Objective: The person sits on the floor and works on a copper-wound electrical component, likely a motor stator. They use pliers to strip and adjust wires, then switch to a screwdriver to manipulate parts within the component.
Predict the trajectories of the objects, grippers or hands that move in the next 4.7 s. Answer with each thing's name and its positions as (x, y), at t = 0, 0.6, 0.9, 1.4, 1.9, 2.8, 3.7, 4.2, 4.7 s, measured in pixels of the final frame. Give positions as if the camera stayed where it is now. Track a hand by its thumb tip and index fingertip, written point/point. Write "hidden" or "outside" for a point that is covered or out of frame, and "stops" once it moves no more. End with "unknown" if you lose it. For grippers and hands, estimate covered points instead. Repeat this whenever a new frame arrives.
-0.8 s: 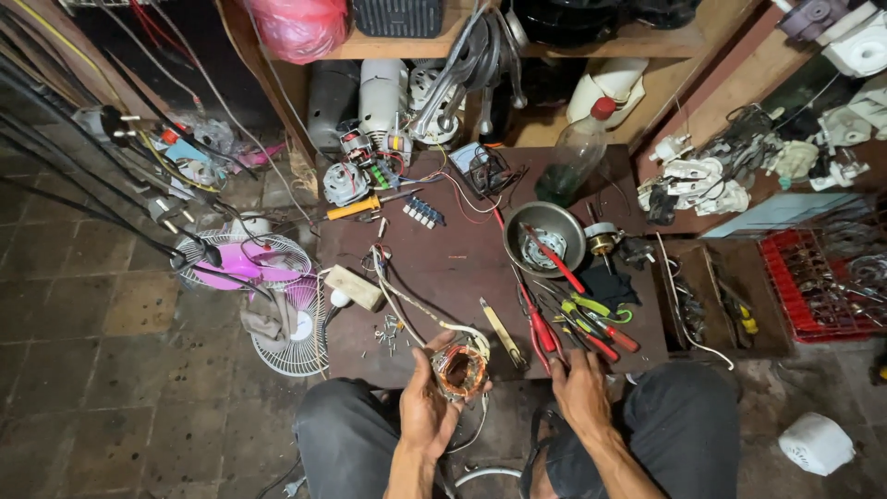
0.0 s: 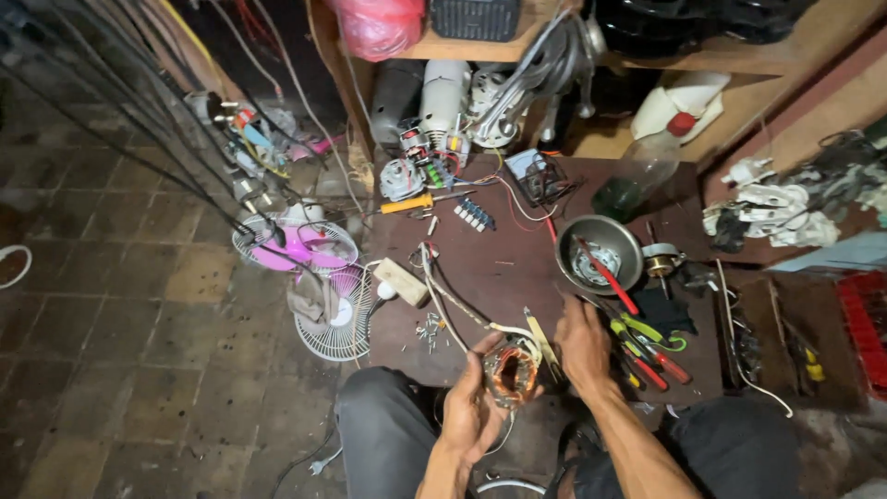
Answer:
left hand: (474, 354)/(503, 336) (506, 383)/(512, 344) (503, 386)/(512, 349) (496, 378)/(514, 354) (496, 384)/(514, 355) (501, 378)/(515, 351) (502, 379)/(510, 355) (510, 378)/(513, 357) (512, 378)/(512, 358)
right hand: (567, 325)/(563, 287) (537, 416)/(527, 385) (535, 419)/(525, 385) (535, 422)/(531, 387) (533, 430)/(525, 394) (538, 425)/(532, 389) (537, 418)/(536, 381) (540, 410)/(537, 374) (537, 402)/(533, 372)

